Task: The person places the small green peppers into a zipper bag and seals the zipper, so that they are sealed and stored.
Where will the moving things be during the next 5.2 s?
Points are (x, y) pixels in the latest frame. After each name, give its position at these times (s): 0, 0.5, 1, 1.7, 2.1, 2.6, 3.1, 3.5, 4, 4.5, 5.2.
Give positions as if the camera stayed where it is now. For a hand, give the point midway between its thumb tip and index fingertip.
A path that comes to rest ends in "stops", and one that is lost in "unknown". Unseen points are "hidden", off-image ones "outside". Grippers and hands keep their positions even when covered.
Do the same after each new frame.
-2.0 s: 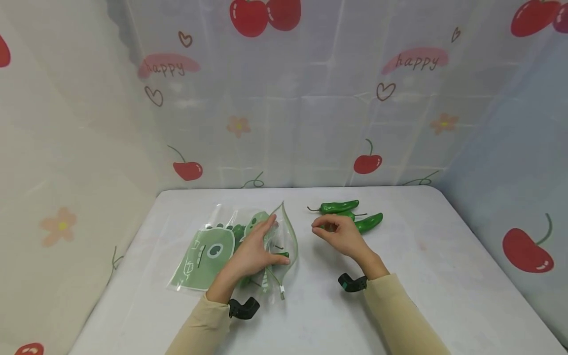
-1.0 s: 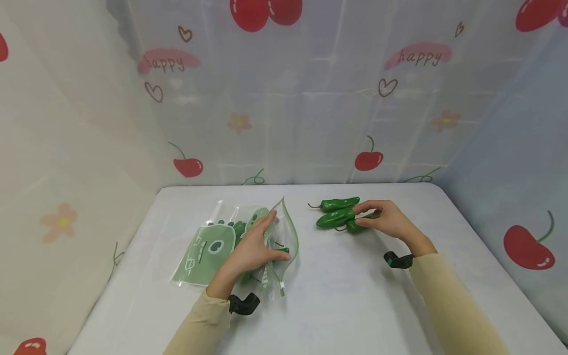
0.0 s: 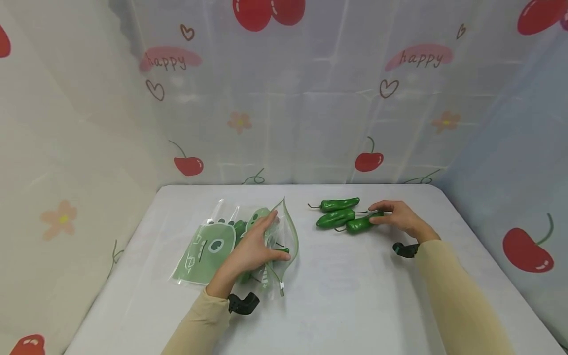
small green pepper: (364, 223) (366, 223) (366, 223) (366, 225) (366, 226) (368, 228) (366, 231) (365, 231) (363, 232) (358, 234) (348, 230)
right hand: (371, 215) (370, 221) (370, 224) (371, 227) (371, 228) (373, 230) (371, 234) (370, 235) (367, 235) (363, 237) (353, 233)

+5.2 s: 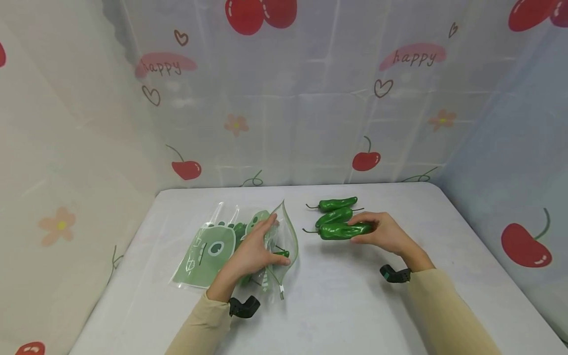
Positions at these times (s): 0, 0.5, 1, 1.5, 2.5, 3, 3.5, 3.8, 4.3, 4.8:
small green pepper: (343, 231) (333, 232) (325, 233) (316, 233) (300, 238) (295, 238) (291, 241) (288, 242) (284, 242) (279, 242)
right hand: (351, 233) (341, 232) (333, 234) (324, 234) (308, 239) (305, 240) (300, 242) stops

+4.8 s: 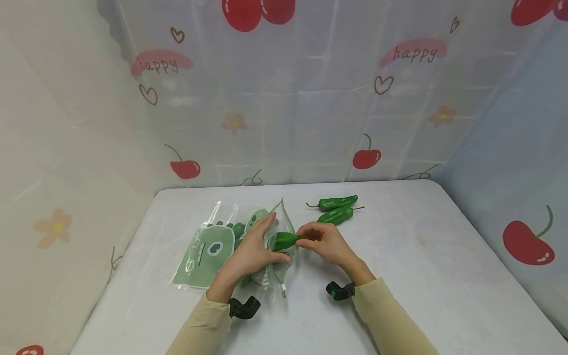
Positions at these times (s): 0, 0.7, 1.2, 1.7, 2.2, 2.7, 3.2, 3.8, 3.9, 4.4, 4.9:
right hand: (299, 240) (293, 243) (289, 241) (287, 242) (296, 236) (310, 238) (322, 238) (338, 227) (340, 224) (350, 210) (349, 211)

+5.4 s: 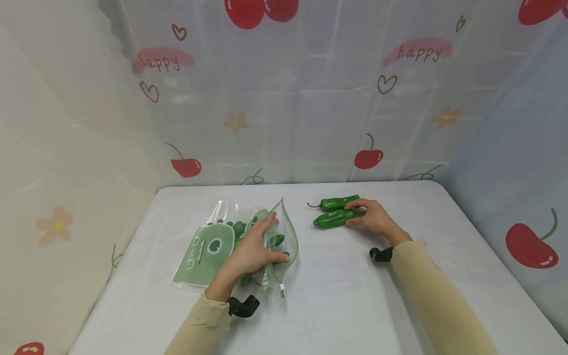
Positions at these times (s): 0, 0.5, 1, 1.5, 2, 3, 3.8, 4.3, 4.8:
small green pepper: (334, 218) (333, 218) (332, 220) (332, 222) (332, 224) (326, 229) (320, 229) (314, 232) (310, 234)
right hand: (349, 216) (348, 218) (347, 220) (349, 221) (349, 223) (344, 229) (339, 228) (333, 232) (330, 233)

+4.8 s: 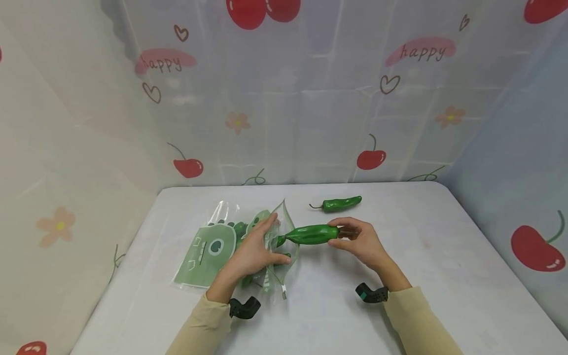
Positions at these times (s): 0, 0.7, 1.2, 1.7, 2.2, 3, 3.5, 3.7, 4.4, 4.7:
small green pepper: (311, 235) (305, 237) (299, 241) (294, 243) (287, 246) (284, 247) (281, 247) stops
right hand: (331, 234) (323, 236) (315, 240) (312, 242) (309, 242) (313, 241) (309, 243) (308, 243) (301, 243) (298, 241)

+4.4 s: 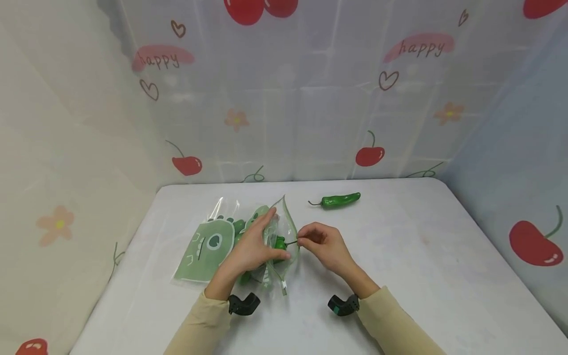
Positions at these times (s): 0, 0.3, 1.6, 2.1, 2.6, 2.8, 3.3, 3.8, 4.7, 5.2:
right hand: (300, 239) (296, 238) (291, 239) (299, 234) (311, 231) (316, 229) (331, 225) (346, 218) (358, 209) (361, 201)

